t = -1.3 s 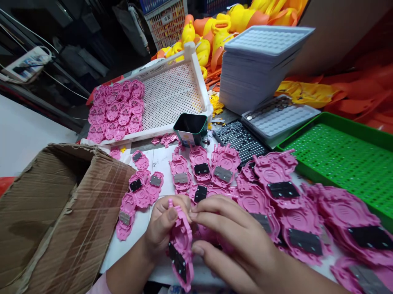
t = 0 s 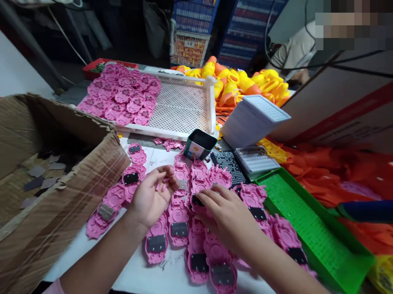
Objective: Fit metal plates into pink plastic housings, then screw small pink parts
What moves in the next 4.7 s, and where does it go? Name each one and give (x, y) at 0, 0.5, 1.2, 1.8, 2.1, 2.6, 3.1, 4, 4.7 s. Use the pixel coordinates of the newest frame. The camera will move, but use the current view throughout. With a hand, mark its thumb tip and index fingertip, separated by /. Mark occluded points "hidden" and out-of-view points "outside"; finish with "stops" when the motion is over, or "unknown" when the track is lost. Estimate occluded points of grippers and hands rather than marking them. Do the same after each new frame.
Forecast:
pink housing with black plate: (199, 169) (184, 162) (165, 154) (200, 210) (203, 223) (199, 220) (174, 193) (189, 209) (205, 229)
small pink plastic part: hidden hidden hidden hidden hidden hidden (212, 164) (207, 202) (219, 206)
left hand: (165, 172)/(167, 167) (195, 212)/(191, 263) (152, 177)/(158, 199) (172, 219)/(162, 221) (181, 224)/(194, 218) (178, 216)/(188, 216) (169, 181)/(173, 194) (199, 193)/(212, 202) (213, 218)/(203, 235)
right hand: (199, 212)/(196, 198) (172, 186)/(170, 183) (149, 155)/(148, 141) (165, 183)/(163, 174) (162, 148)/(165, 147) (160, 151)/(163, 147) (203, 166)/(206, 154) (214, 209)/(212, 216) (222, 205)/(223, 213)

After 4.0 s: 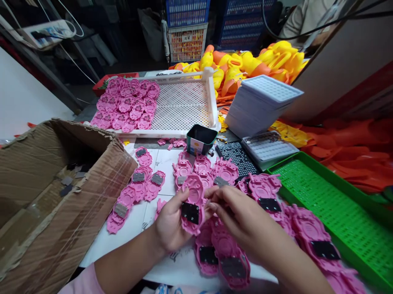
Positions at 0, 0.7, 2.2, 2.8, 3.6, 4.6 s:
pink housing with black plate: (192, 204) (210, 223) (210, 221) (201, 215) (207, 219) (220, 241)
small pink plastic part: (206, 196) (215, 199) (230, 193) (213, 181) (209, 195) (205, 203)
left hand: (195, 188)/(208, 196) (210, 211)/(203, 228) (208, 210)/(211, 224) (201, 199)/(202, 209) (203, 203)/(212, 206) (200, 221)/(206, 228)
right hand: (213, 203)/(211, 209) (217, 198)/(219, 206) (232, 193)/(234, 172) (226, 197)/(211, 188) (218, 201)/(214, 200) (221, 213)/(211, 205)

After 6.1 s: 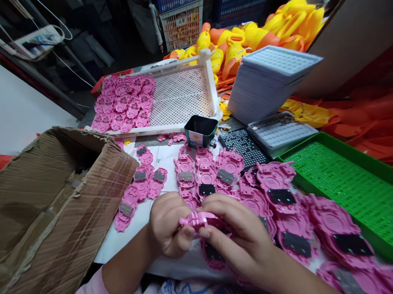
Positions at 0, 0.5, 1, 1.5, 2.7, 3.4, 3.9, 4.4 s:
pink housing with black plate: (201, 220) (205, 227) (205, 231) (207, 219) (231, 182) stops
pink housing with grey plate: (158, 181) (158, 181) (158, 181) (158, 181) (158, 181) (156, 183) (166, 170) hidden
small pink plastic part: (186, 220) (193, 225) hidden hidden hidden hidden hidden hidden
left hand: (191, 227)/(192, 229) (199, 234)/(190, 236) (201, 234)/(190, 239) (202, 219)/(190, 232) (173, 196)/(170, 183) (169, 223)/(174, 219) (155, 207)/(157, 215) unknown
right hand: (204, 227)/(201, 222) (206, 232)/(200, 233) (209, 235)/(203, 236) (204, 222)/(203, 225) (219, 188)/(227, 170) (162, 185)/(159, 176) (176, 173)/(169, 163) (215, 262)/(211, 233)

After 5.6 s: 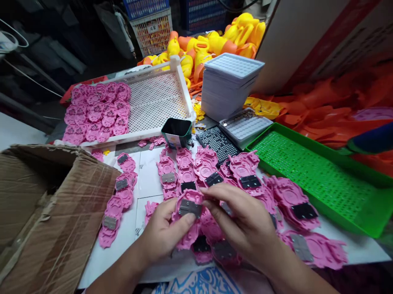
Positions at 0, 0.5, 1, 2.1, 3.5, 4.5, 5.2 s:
pink housing with grey plate: (188, 216) (153, 198) (156, 198) (165, 253) (147, 243) (159, 233) (176, 232)
left hand: (193, 212)/(197, 214) (155, 196)/(159, 185) (158, 198)/(166, 207) (142, 201)/(201, 233) (158, 239)/(168, 228) (185, 214)/(183, 200) (194, 221)/(193, 207)
right hand: (210, 204)/(201, 198) (185, 209)/(182, 208) (184, 206)/(182, 208) (206, 224)/(205, 234) unknown

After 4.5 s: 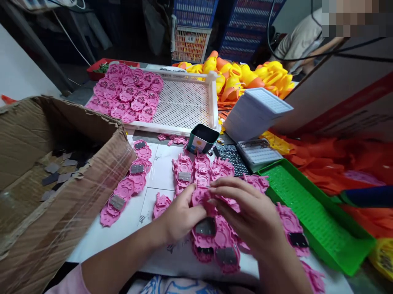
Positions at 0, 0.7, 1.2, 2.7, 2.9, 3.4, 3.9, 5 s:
pink housing with grey plate: (204, 216) (214, 222) (215, 222) (164, 180) (166, 174) (168, 179) (168, 174) (168, 174)
pink housing with ribbed metal plate: (117, 203) (117, 203) (117, 203) hidden hidden hidden (121, 199) (181, 195)
left hand: (214, 208)/(208, 197) (217, 218)/(217, 205) (210, 201)/(220, 199) (156, 148)/(161, 159) (167, 157)/(159, 166) (175, 165)/(167, 171) (135, 201)/(122, 190) (194, 178)/(194, 199)
right hand: (215, 197)/(212, 194) (220, 206)/(214, 205) (223, 211)/(213, 203) (242, 216)/(240, 206) (244, 219)/(242, 211) (227, 220)/(224, 214) (225, 226)/(221, 223) (225, 208)/(229, 196)

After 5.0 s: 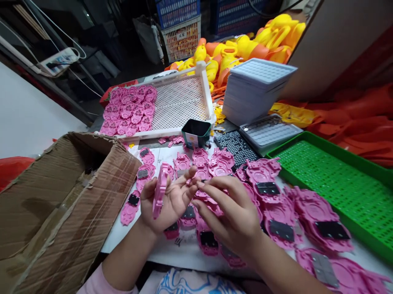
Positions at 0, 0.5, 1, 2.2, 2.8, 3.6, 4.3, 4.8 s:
pink housing with ribbed metal plate: (160, 192) (192, 198) (189, 192) (194, 204) (187, 210) (128, 176) (143, 175) (187, 210)
small pink plastic part: hidden hidden hidden hidden hidden hidden (168, 137) (190, 183)
left hand: (161, 176)/(167, 194) (180, 191)/(186, 188) (190, 206)/(195, 195) (192, 206)/(196, 205) (191, 217)/(188, 177) (132, 172)/(134, 171) (136, 167)/(146, 165) (187, 197)/(189, 184)
right hand: (201, 199)/(198, 188) (213, 185)/(206, 186) (214, 187)/(206, 184) (205, 187)/(205, 197) (199, 192)/(200, 202) (177, 144)/(180, 145) (169, 139)/(170, 139) (196, 194)/(188, 186)

